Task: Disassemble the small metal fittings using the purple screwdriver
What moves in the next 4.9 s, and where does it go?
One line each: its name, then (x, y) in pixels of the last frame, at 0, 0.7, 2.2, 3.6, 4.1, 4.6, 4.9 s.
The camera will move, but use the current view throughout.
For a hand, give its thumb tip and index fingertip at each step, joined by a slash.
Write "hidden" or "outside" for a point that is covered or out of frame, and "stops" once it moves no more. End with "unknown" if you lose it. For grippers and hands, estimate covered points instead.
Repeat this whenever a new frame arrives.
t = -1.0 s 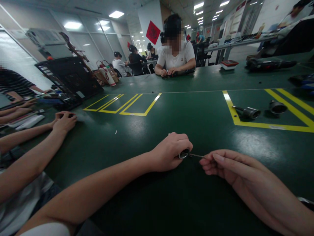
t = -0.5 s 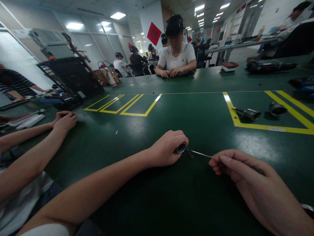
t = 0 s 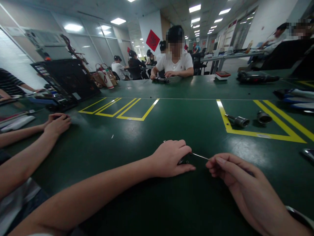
purple screwdriver: (221, 163) (199, 184) (223, 148) hidden hidden (232, 122) (220, 127)
metal fitting with shaft: (182, 159) hidden hidden hidden (232, 122) (222, 121) (195, 129)
metal fitting with shaft: (263, 118) (263, 118) (263, 118) (283, 115) (288, 107) stops
left hand: (195, 170)/(190, 157) (183, 159)/(181, 160) (187, 155)/(188, 154) (245, 130)/(243, 130) (231, 118)/(230, 112) (220, 124)/(224, 119) (194, 134)/(197, 127)
right hand: (214, 157)/(209, 161) (206, 193)/(195, 195) (217, 145)/(210, 142) (237, 117)/(239, 115) (237, 106)/(240, 103) (228, 114)/(230, 112) (211, 126)/(211, 122)

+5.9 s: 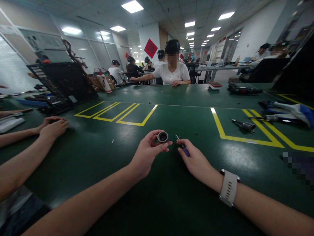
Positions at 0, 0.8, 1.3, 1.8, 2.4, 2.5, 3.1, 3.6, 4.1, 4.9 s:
purple screwdriver: (184, 147) (197, 179) (225, 166) (220, 175) (220, 195) (216, 198) (198, 209) (228, 198) (219, 175) (214, 206)
metal fitting with shaft: (162, 137) (165, 140) (176, 155) (176, 157) (179, 164) (178, 165) (176, 172) (174, 170) (175, 167) (178, 169)
left hand: (170, 144)/(165, 133) (164, 144)/(168, 134) (177, 162)/(178, 147) (178, 167)/(179, 149) (181, 172)/(183, 156) (182, 173)/(183, 157) (180, 175)/(183, 166) (178, 172)/(181, 165) (178, 169)/(181, 159) (180, 172)/(182, 161)
right hand: (179, 149)/(175, 144) (192, 185)/(182, 174) (213, 161)/(213, 174) (208, 172)/(210, 184) (212, 196)/(201, 189) (206, 197)/(196, 190) (199, 204)/(187, 207) (218, 195)/(213, 201) (211, 173)/(211, 183) (206, 207)/(195, 197)

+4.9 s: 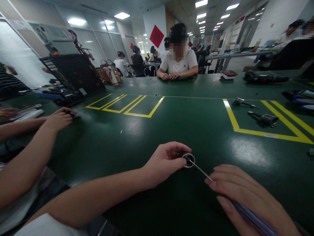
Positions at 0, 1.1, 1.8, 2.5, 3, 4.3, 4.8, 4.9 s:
purple screwdriver: (230, 199) (213, 209) (210, 211) (246, 177) (229, 174) (229, 190) (222, 207) (219, 206)
metal fitting with shaft: (188, 160) (187, 164) (186, 164) (183, 149) (185, 150) (190, 162) (187, 164) (187, 164)
left hand: (190, 163)/(193, 152) (189, 163)/(195, 157) (189, 163)/(195, 157) (187, 159)/(191, 143) (190, 159)/(186, 144) (192, 165)/(193, 156) (187, 162)/(193, 159) (187, 162)/(193, 159)
right hand: (221, 200)/(208, 189) (216, 203)/(200, 202) (215, 208)/(199, 202) (235, 174)/(229, 181) (219, 172)/(218, 179) (217, 194)/(208, 178) (218, 194)/(203, 195) (219, 195)/(204, 198)

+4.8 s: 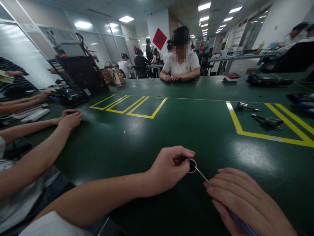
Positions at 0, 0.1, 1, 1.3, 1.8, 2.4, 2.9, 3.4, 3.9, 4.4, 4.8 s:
purple screwdriver: (226, 208) (223, 207) (219, 205) (219, 206) (222, 208) (223, 208) (220, 208) (217, 199) (221, 179) (230, 183) (284, 106)
metal fitting with shaft: (190, 165) (190, 165) (191, 167) (190, 168) (191, 168) (190, 167) (190, 167) (185, 150) (193, 127) (238, 130) (243, 125)
left hand: (190, 163)/(196, 160) (190, 163)/(196, 160) (191, 165)/(197, 162) (191, 166)/(197, 162) (191, 167)/(198, 163) (190, 165)/(197, 162) (190, 165)/(196, 161) (186, 154)/(192, 146) (195, 132)/(197, 125) (241, 133)/(244, 127) (244, 128)/(245, 123)
right hand: (222, 195)/(207, 196) (223, 196)/(208, 199) (221, 195)/(206, 196) (221, 197)/(207, 199) (221, 199)/(207, 201) (222, 197)/(207, 199) (219, 195)/(204, 196) (219, 193)/(206, 195) (215, 177)/(203, 167) (223, 184)/(208, 174) (268, 107)/(271, 105)

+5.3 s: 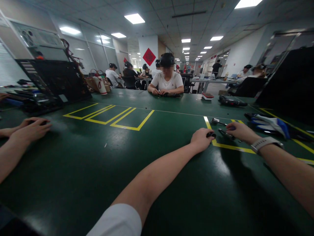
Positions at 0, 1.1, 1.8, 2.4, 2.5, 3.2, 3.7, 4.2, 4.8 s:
purple screwdriver: (233, 128) (206, 155) (190, 177) (206, 172) (208, 175) (235, 182) (229, 184) (241, 215) (221, 226)
metal fitting with shaft: (211, 135) (224, 128) (226, 144) stops
metal fitting with dark shaft: (229, 136) (196, 155) (179, 176) (192, 177) (195, 181) (185, 164) (185, 167) (185, 169) (185, 175)
left hand: (214, 137)/(214, 132) (225, 133)/(226, 127) (219, 139)/(219, 134) (197, 182)/(198, 175) (202, 186)/(199, 175) (182, 162)/(183, 154) (183, 166)/(184, 156) (185, 173)/(183, 158) (188, 180)/(185, 166)
right hand: (225, 127)/(224, 127) (199, 155)/(196, 155) (184, 181)/(178, 177) (198, 170)/(193, 166) (200, 172)/(195, 168) (219, 172)/(214, 184) (216, 174)/(216, 193) (226, 207)/(215, 203) (212, 221)/(197, 212)

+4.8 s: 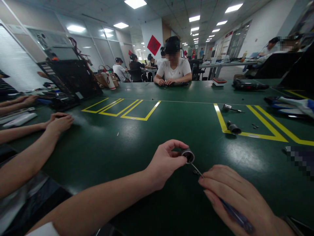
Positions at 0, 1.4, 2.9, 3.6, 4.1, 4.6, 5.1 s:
purple screwdriver: (221, 199) (236, 171) (221, 207) (230, 174) (226, 181) (231, 188) (227, 198)
left hand: (191, 161)/(188, 149) (186, 155)/(187, 148) (192, 162)/(192, 155) (188, 157)/(184, 144) (188, 157)/(187, 146) (191, 160)/(193, 151) (188, 161)/(194, 156)
right hand: (212, 195)/(198, 187) (221, 160)/(219, 178) (216, 194)/(202, 198) (214, 163)/(213, 180) (213, 172)/(215, 191) (218, 186)/(207, 181) (213, 193)/(202, 184)

